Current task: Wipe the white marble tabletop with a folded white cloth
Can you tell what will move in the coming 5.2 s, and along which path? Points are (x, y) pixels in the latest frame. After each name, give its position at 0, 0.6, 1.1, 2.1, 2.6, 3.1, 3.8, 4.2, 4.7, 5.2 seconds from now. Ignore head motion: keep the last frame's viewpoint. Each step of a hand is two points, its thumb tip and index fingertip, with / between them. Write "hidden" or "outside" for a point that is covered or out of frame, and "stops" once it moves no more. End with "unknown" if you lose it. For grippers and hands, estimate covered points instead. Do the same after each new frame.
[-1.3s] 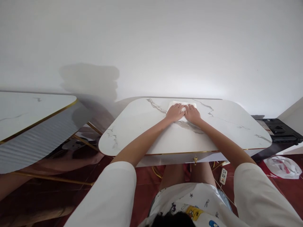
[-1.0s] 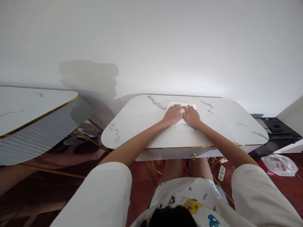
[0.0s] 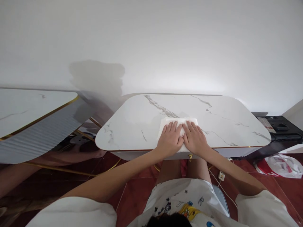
folded white cloth: (179, 132) (183, 111) (179, 101) (187, 99) (189, 105) (186, 116) (189, 132) (194, 117) (189, 104) (187, 99)
left hand: (180, 137)/(183, 125) (183, 109)/(186, 108) (179, 99)/(180, 96) (188, 98)/(189, 96) (188, 104)/(190, 101) (186, 114)/(188, 110) (189, 132)/(190, 123) (195, 115)/(196, 112) (190, 103)/(191, 101) (188, 97)/(190, 96)
right hand: (184, 134)/(182, 124) (187, 109)/(185, 106) (182, 100)/(181, 96) (191, 98)/(189, 94) (191, 104)/(190, 101) (189, 115)/(189, 109) (193, 133)/(191, 123) (198, 116)/(196, 110) (193, 103)/(191, 99) (192, 97)/(189, 94)

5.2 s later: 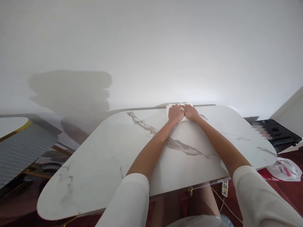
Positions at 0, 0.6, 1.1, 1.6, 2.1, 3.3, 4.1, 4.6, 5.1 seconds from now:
folded white cloth: (180, 112) (184, 109) (187, 114) (188, 125) (188, 143) (189, 122) (186, 111) (187, 110) (192, 112)
left hand: (181, 110)/(182, 108) (186, 106)/(185, 106) (188, 111)/(188, 109) (189, 124)/(188, 119) (190, 143)/(189, 132) (193, 120)/(191, 117) (187, 110)/(187, 107) (190, 107)/(189, 106) (194, 111)/(193, 108)
right hand: (185, 110)/(182, 106) (189, 106)/(186, 103) (191, 112)/(189, 107) (192, 124)/(190, 118) (194, 143)/(192, 132) (195, 120)/(191, 115) (190, 109)/(187, 106) (192, 107)/(189, 104) (197, 111)/(194, 107)

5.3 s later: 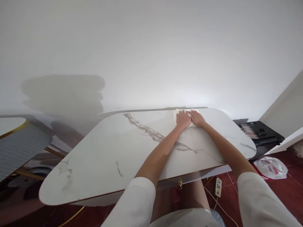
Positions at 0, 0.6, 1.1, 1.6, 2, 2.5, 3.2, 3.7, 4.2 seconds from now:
folded white cloth: (187, 117) (188, 127) (190, 148) (198, 146) (194, 131) (187, 119) (184, 113) (188, 113) (192, 117)
left hand: (189, 116)/(188, 113) (191, 127)/(189, 122) (194, 148)/(191, 137) (204, 146)/(200, 136) (199, 130)/(196, 125) (189, 118)/(188, 115) (186, 111)/(186, 109) (190, 110)/(189, 108) (194, 115)/(193, 113)
right hand: (191, 116)/(188, 112) (194, 127)/(190, 121) (197, 146)/(193, 137) (205, 144)/(200, 135) (200, 129)/(195, 124) (191, 117)/(188, 113) (189, 111)/(186, 108) (192, 111)/(189, 107) (196, 116)/(194, 111)

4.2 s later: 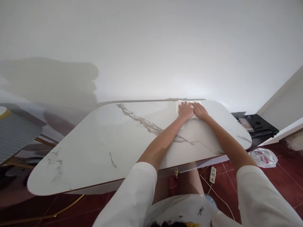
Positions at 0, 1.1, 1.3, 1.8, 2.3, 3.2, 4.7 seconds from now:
folded white cloth: (189, 109) (193, 138) (197, 140) (197, 128) (188, 112) (185, 103) (196, 120)
left hand: (191, 107)/(190, 105) (199, 140)/(194, 129) (204, 142)/(198, 130) (204, 130)/(200, 121) (192, 110)/(190, 108) (189, 101)/(187, 100) (201, 119)/(198, 115)
right hand: (194, 108)/(191, 103) (201, 137)/(195, 128) (205, 138)/(199, 129) (205, 128)/(200, 121) (194, 110)/(190, 105) (190, 101)/(186, 99) (201, 117)/(197, 113)

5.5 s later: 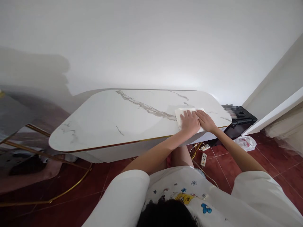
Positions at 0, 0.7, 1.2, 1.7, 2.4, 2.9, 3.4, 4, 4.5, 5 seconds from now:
folded white cloth: (191, 119) (197, 113) (189, 101) (184, 97) (186, 95) (192, 99) (196, 107) (198, 115) (207, 119) (211, 115)
left hand: (197, 119)/(193, 112) (203, 112)/(200, 108) (193, 100)/(191, 98) (188, 94)/(187, 93) (190, 93)/(188, 92) (196, 97)/(194, 95) (200, 105)/(198, 101) (205, 114)/(201, 108) (215, 120)/(210, 113) (217, 115)/(214, 110)
right hand: (197, 118)/(193, 112) (203, 111)/(199, 107) (194, 100)/(191, 97) (190, 95)/(187, 92) (191, 93)/(187, 91) (197, 98)/(194, 95) (200, 105)/(197, 101) (205, 113)/(200, 108) (214, 119)/(208, 113) (216, 115)/(212, 110)

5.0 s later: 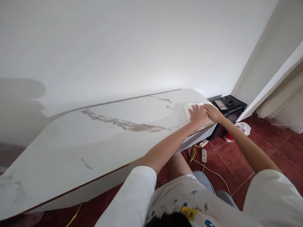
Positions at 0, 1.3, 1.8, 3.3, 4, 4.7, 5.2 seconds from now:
folded white cloth: (199, 113) (176, 95) (181, 96) (200, 113) (205, 107) (192, 96) (180, 94)
left hand: (205, 112)/(201, 107) (181, 92)/(179, 91) (186, 93)/(184, 91) (206, 111)/(201, 105) (210, 106)/(206, 101) (197, 93)/(194, 91) (184, 91)/(184, 89)
right hand: (205, 111)/(200, 107) (182, 93)/(178, 90) (187, 93)/(183, 90) (205, 110)/(200, 106) (211, 105)/(205, 102) (198, 94)/(194, 92) (187, 91)/(184, 89)

